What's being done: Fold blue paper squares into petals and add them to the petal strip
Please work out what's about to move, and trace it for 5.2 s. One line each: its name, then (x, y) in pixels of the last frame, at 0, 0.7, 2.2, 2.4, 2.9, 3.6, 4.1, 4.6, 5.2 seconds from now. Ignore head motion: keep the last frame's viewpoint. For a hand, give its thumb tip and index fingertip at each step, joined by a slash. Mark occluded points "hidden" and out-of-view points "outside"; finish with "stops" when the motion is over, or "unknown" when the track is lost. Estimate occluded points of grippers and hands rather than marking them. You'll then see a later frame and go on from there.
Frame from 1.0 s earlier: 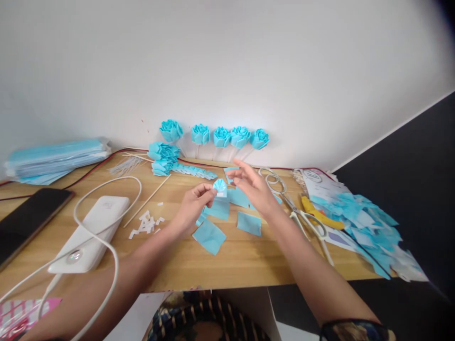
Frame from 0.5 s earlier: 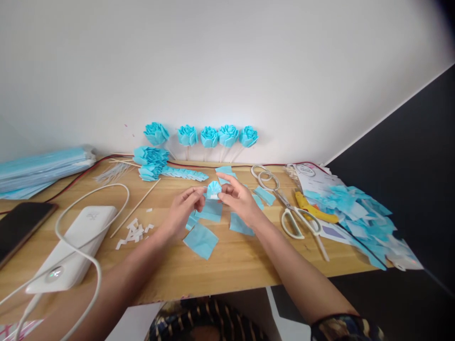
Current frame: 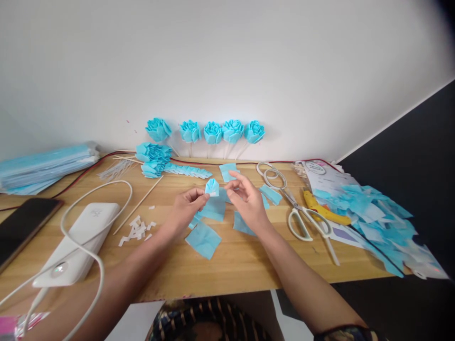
right hand: (227, 192)/(225, 174) (228, 193)/(228, 173) (217, 204)/(216, 180) (218, 203)/(216, 180) (221, 199)/(220, 177) (218, 199)/(220, 178) stops

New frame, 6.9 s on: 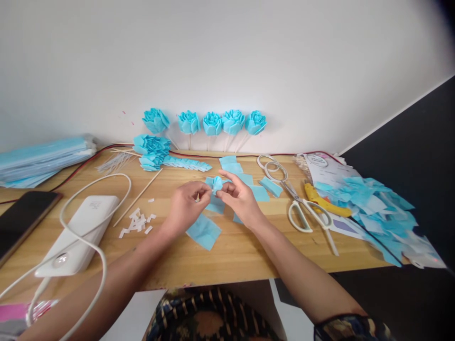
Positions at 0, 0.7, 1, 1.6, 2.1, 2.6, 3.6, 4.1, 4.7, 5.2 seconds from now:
folded blue paper petal: (218, 184) (224, 178) (224, 178) (219, 181) (219, 184) (223, 189) (228, 171) (217, 162) (223, 159) (213, 167)
left hand: (208, 193)/(210, 199) (168, 195)/(167, 199) (139, 214)/(141, 221) (138, 212)/(143, 210) (214, 192)/(211, 198) (219, 192)/(211, 201) (196, 174)/(202, 175) stops
right hand: (217, 193)/(217, 172) (227, 184)/(226, 166) (227, 184)/(227, 168) (224, 188)/(221, 172) (223, 191)/(219, 173) (233, 182)/(228, 169) (236, 166)/(233, 156) (224, 157)/(220, 150) (229, 155)/(227, 147) (220, 162)/(218, 155)

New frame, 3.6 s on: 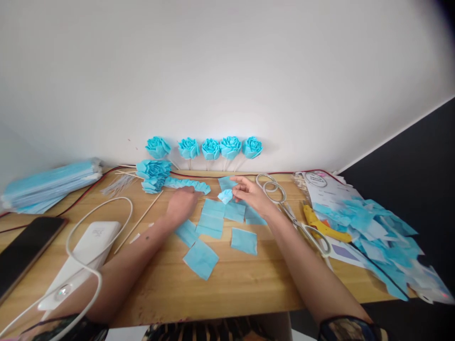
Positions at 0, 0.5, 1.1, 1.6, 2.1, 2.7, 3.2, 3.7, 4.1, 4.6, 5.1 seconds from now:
folded blue paper petal: (225, 196) (215, 186) (220, 183) (211, 189) stops
right hand: (232, 192)/(230, 181) (221, 182)/(218, 173) (226, 180)/(224, 171) (217, 186)/(216, 178) (215, 187)/(215, 182) (216, 189)/(215, 185) (218, 189)/(211, 187) (218, 188)/(210, 189) (217, 189)/(209, 190) (222, 188)/(211, 188) (221, 191)/(208, 190)

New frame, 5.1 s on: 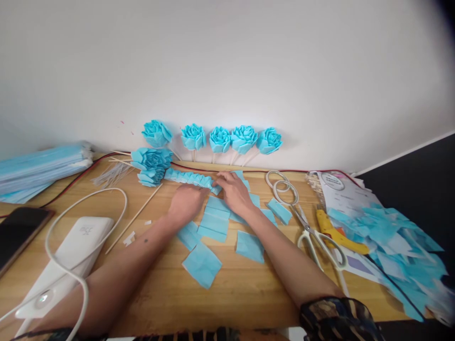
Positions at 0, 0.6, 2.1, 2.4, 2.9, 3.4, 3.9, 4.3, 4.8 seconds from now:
right hand: (227, 188)/(212, 186) (228, 186)/(214, 183) (226, 186)/(213, 186) (231, 185)/(216, 181) (230, 184)/(217, 182) (231, 183)/(219, 182) (225, 189)/(216, 196) (225, 189)/(215, 196) (230, 184)/(215, 185)

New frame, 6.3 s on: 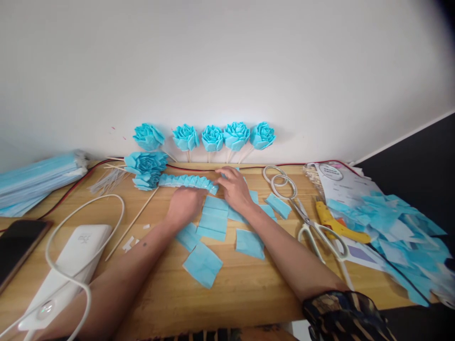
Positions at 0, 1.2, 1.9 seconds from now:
left hand: (201, 195)/(205, 196) (201, 187)/(202, 182) (201, 238)/(205, 234)
right hand: (226, 184)/(213, 185) (232, 180)/(218, 170) (245, 217)/(234, 210)

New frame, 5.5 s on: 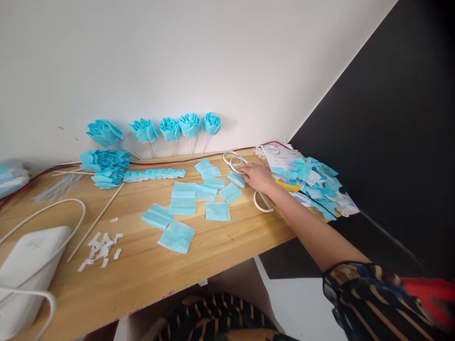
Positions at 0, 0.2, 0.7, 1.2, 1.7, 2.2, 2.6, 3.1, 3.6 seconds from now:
white tape roll: (239, 165) (239, 164) (244, 146) (232, 160) (239, 175) (226, 200) (215, 184) (202, 177) (206, 178)
blue paper square: (237, 179) (237, 179) (239, 150) (229, 167) (218, 204) (206, 225) stops
white-handled scissors: (264, 198) (264, 198) (264, 198) (264, 198) (264, 198) (264, 198) (264, 198) (268, 192) (241, 211)
right hand: (244, 175)/(240, 172) (241, 171)/(239, 173) (246, 157)/(244, 153) (240, 171)/(236, 167) (247, 188)/(240, 183) (235, 203)/(226, 201) (264, 174)/(254, 170) (261, 191)/(261, 179) (258, 220)/(226, 212)

